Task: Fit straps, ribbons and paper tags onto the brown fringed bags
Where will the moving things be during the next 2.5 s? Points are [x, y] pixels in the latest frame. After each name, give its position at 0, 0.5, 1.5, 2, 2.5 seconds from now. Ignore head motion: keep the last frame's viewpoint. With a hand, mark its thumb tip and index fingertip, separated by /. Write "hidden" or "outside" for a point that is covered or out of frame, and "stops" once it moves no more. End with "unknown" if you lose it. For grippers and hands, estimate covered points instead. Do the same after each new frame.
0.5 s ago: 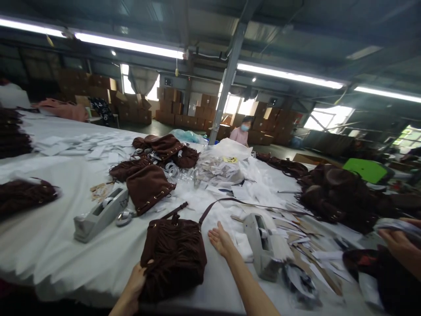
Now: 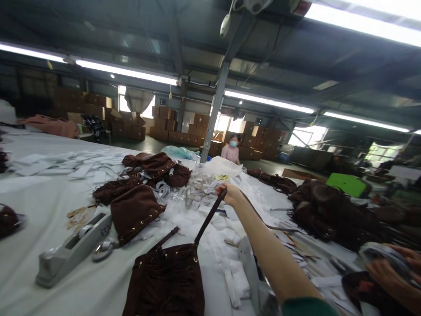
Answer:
brown fringed bag with strap: [166, 285] [165, 295] [168, 280] [169, 272] [169, 272]
right hand: [221, 169]/[219, 176] [247, 92]/[240, 106] unknown

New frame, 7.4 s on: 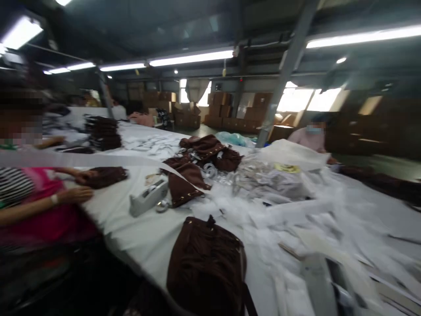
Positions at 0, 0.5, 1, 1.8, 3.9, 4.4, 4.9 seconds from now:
long translucent plastic strap sleeve: hidden hidden outside outside [25, 271] [93, 255] [138, 244]

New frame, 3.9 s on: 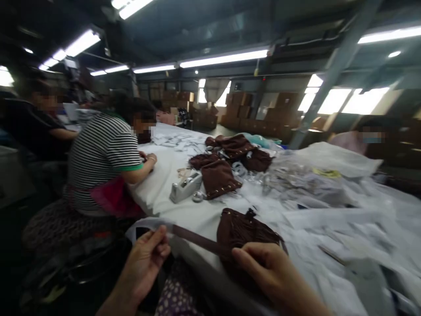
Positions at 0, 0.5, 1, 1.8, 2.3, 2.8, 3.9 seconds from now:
brown fringed bag with strap: [247, 235] [247, 235] [247, 235] [245, 260] [253, 238] [254, 239] [271, 248]
long translucent plastic strap sleeve: [139, 228] [175, 226] [203, 224] [230, 185] [238, 186] [217, 214] [249, 215]
right hand: [231, 248]/[244, 272] [251, 240]/[259, 261] [258, 246]/[274, 272] [271, 213]/[273, 232] [281, 197]/[275, 209] [276, 216]/[270, 224] [281, 229]/[276, 232]

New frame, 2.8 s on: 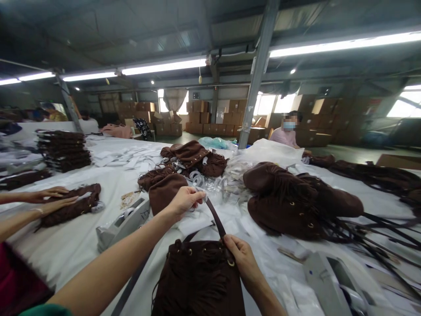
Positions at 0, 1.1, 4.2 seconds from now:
brown fringed bag with strap: [199, 283] [219, 300] [146, 276]
long translucent plastic strap sleeve: [141, 268] [193, 246] outside
left hand: [206, 194]/[202, 200] [229, 259]/[220, 269] outside
right hand: [224, 235]/[221, 246] [231, 252]/[227, 257] unknown

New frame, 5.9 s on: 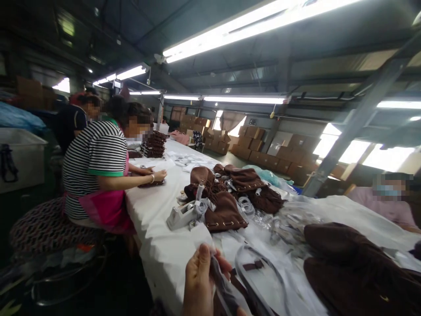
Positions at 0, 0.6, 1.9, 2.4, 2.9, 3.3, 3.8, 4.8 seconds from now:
long translucent plastic strap sleeve: [227, 290] outside [284, 304] outside outside outside outside outside
left hand: [209, 242]/[218, 253] [232, 291]/[240, 291] [221, 278]/[225, 293] unknown

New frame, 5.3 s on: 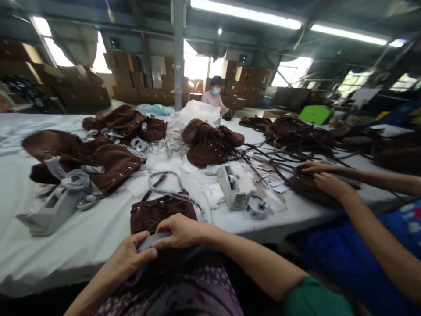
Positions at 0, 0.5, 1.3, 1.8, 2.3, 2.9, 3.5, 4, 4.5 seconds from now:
long translucent plastic strap sleeve: [153, 241] [161, 236] [136, 246] [164, 240] [162, 239] [167, 241] [160, 231] [167, 242] [167, 229]
left hand: [160, 255]/[154, 254] [155, 226]/[149, 237] [132, 231]/[130, 236] [170, 222]/[168, 218] unknown
right hand: [156, 254]/[156, 243] [154, 249]/[158, 241] [138, 251]/[145, 239] [162, 257]/[167, 228] [160, 254]/[159, 231] [162, 256]/[173, 243] [157, 244]/[167, 231] [161, 259]/[171, 238] [165, 231]/[170, 229]

